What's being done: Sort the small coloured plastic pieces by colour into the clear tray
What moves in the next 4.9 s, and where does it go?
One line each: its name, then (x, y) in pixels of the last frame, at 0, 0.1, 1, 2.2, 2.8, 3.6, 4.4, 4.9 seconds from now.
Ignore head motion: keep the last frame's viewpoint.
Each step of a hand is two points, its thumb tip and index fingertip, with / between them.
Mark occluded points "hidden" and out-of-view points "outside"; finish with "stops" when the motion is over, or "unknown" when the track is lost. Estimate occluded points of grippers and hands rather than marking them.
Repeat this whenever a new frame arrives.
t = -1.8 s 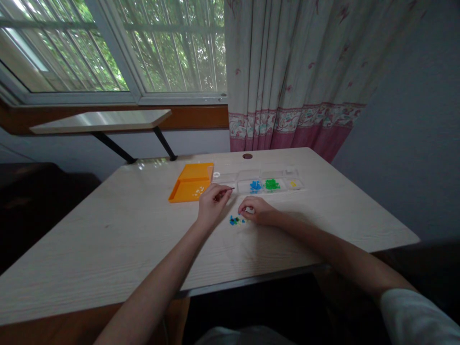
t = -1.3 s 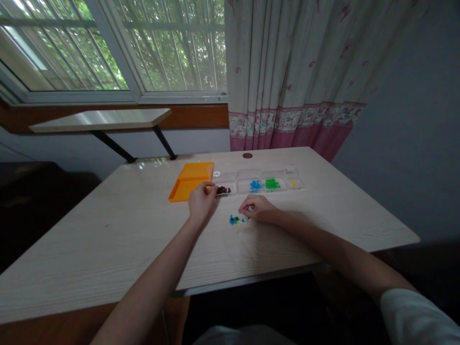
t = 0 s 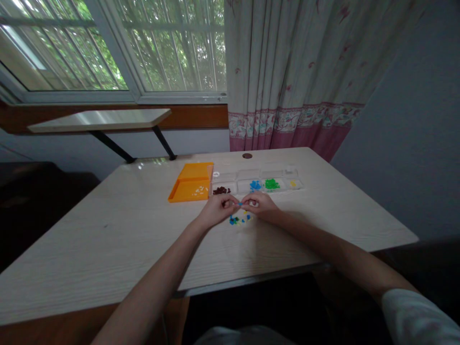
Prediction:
small light blue plastic piece: (240, 204) (241, 204) (258, 183) hidden hidden hidden hidden hidden
small light blue plastic piece: hidden hidden (231, 212) (240, 210) (259, 184) hidden hidden hidden
small light blue plastic piece: hidden hidden (231, 223) (231, 223) (233, 221) (237, 199) (255, 188) (256, 184)
left hand: (240, 206)/(238, 206) (239, 205)/(237, 206) (229, 209)/(231, 210) (238, 212)/(238, 211) (236, 226)/(236, 224) (239, 199)/(236, 195) (233, 223)/(228, 223) (226, 221)/(227, 224)
right hand: (242, 207)/(242, 205) (242, 205)/(243, 204) (259, 185)/(257, 183) (243, 212)/(242, 211) (260, 186)/(259, 185) (250, 195)/(247, 191) (257, 189)/(254, 185) (258, 187)/(256, 184)

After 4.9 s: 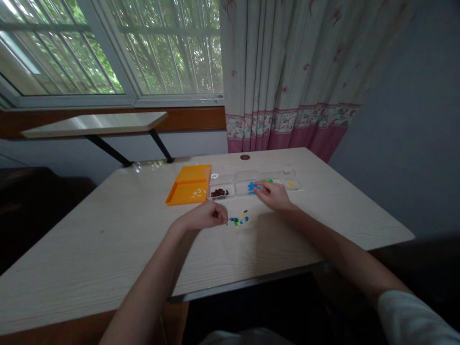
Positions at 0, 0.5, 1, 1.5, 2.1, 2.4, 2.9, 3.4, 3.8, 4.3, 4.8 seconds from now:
small green plastic piece: hidden hidden (236, 211) (239, 209) (239, 210) (247, 192) (256, 183) (271, 180) hidden hidden hidden
small light blue plastic piece: hidden hidden hidden hidden hidden (230, 219) (230, 219) (231, 220) (232, 213) (239, 206) (249, 190)
left hand: (224, 224)/(226, 226) (227, 227)/(228, 229) (233, 212)/(235, 211) (239, 211)/(236, 210) (241, 213)/(236, 213) (234, 212)/(231, 211) (229, 216)/(231, 216) (229, 222)/(233, 218) (230, 213)/(233, 215) (236, 205)/(237, 207) (237, 208)/(246, 205)
right hand: (255, 189)/(253, 185) (252, 193)/(249, 190) (242, 213)/(239, 211) (242, 212)/(239, 210) (242, 213)/(239, 212) (250, 195)/(245, 194) (258, 187)/(253, 184) (274, 181)/(272, 180) (273, 181)/(270, 180) (241, 210)/(239, 206) (250, 192)/(248, 190)

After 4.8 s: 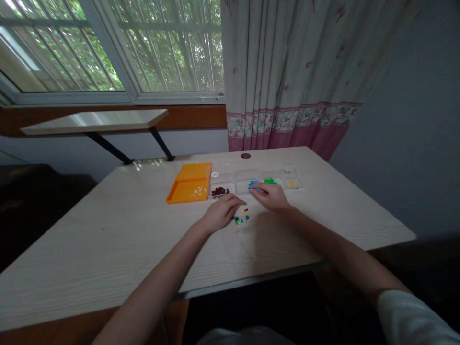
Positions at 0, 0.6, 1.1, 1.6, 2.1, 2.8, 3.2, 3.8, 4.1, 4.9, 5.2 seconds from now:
small dark brown plastic piece: (246, 210) (244, 209) (241, 208) (242, 208) (240, 202) (243, 201) (234, 190) (226, 185) hidden hidden hidden
small white plastic piece: hidden hidden hidden hidden hidden hidden hidden hidden (241, 212) (241, 199) (241, 198)
left hand: (238, 207)/(247, 204) (237, 212)/(247, 211) (239, 211)/(244, 212) (239, 210)/(243, 213) (236, 203)/(241, 206) (241, 203)/(242, 201) (231, 193)/(233, 191) (226, 190)/(225, 188) (215, 188)/(214, 186) (242, 203)/(241, 203) (239, 202)/(239, 202)
right hand: (251, 191)/(250, 189) (255, 187)/(253, 185) (258, 183)/(257, 180) (249, 196)/(247, 196) (241, 209)/(242, 208) (246, 203)/(244, 202) (244, 211)/(238, 210) (245, 213)/(240, 215) (245, 213)/(242, 213) (244, 202)/(241, 201) (244, 200)/(240, 197)

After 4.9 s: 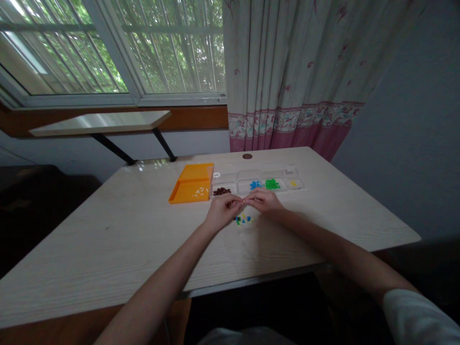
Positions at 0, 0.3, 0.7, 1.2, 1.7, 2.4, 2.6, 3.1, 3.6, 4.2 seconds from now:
small white plastic piece: (243, 199) (243, 199) (238, 196) (212, 188) hidden hidden hidden hidden hidden hidden
small yellow plastic piece: (244, 217) (244, 217) (244, 217) (245, 214) (246, 208) (243, 204) (243, 205) (256, 188) (262, 182) (285, 174)
left hand: (244, 203)/(243, 203) (241, 202)/(241, 202) (237, 197)/(237, 197) (214, 188)/(212, 190) (216, 191)/(216, 192) (244, 207)/(243, 207) (242, 208)/(242, 207) (252, 221)/(257, 215) (247, 217)/(252, 217) (245, 207)/(249, 207)
right hand: (246, 202)/(243, 201) (247, 200)/(242, 197) (245, 216)/(242, 212) (246, 215)/(245, 213) (247, 209)/(247, 208) (245, 206)/(244, 202) (245, 206)/(244, 203) (257, 188)/(256, 187) (263, 185)/(261, 184) (285, 176)/(284, 175)

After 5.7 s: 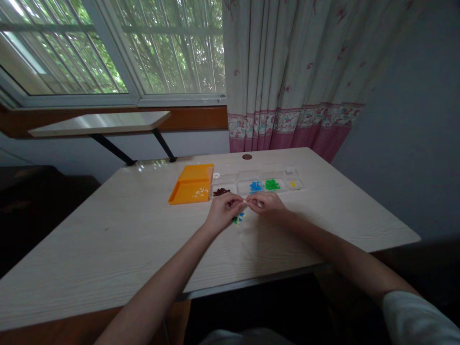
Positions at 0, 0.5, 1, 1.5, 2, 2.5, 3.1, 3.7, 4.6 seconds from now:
small white plastic piece: (245, 200) (239, 195) (235, 193) hidden hidden hidden hidden hidden hidden
small white plastic piece: hidden hidden hidden (246, 214) (244, 205) (243, 204) (234, 194) (230, 190) (211, 184)
left hand: (245, 204)/(244, 202) (238, 198)/(238, 196) (234, 196)/(235, 194) (193, 192)/(193, 191) (241, 208)/(240, 205) (244, 208)/(242, 207) (234, 198)/(235, 194) (229, 194)/(228, 191) (210, 188)/(210, 187)
right hand: (247, 203)/(246, 202) (246, 216)/(240, 213) (246, 216)/(241, 212) (249, 218)/(247, 217) (245, 209)/(245, 208) (243, 207)/(244, 205) (245, 212)/(242, 210) (246, 215)/(242, 214) (245, 209)/(245, 210)

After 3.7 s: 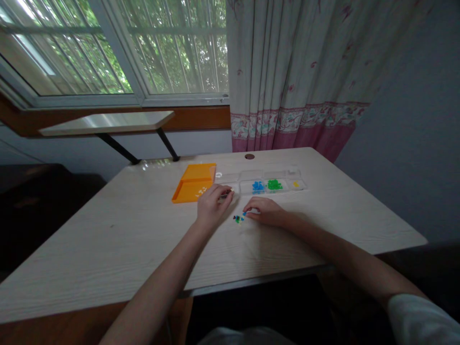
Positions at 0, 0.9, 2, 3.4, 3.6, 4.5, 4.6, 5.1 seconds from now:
small white plastic piece: (233, 190) (214, 183) hidden hidden hidden hidden hidden hidden
small light blue plastic piece: (244, 213) (246, 209) (245, 206) (255, 191) hidden hidden hidden hidden
small dark brown plastic piece: (234, 218) (234, 218) hidden (239, 203) (247, 204) (249, 202) (248, 202) (235, 191)
left hand: (232, 193)/(231, 191) (212, 187)/(213, 186) (241, 209)/(244, 206) (237, 206)/(240, 205) (242, 207)/(246, 205) (246, 205)/(248, 204) (245, 204)/(247, 203) (231, 192)/(232, 191)
right hand: (248, 215)/(244, 213) (248, 209)/(247, 210) (246, 210)/(245, 206) (256, 195)/(254, 194) (248, 207)/(247, 209) (249, 205)/(249, 206) (249, 205)/(249, 208) (249, 220)/(245, 218)

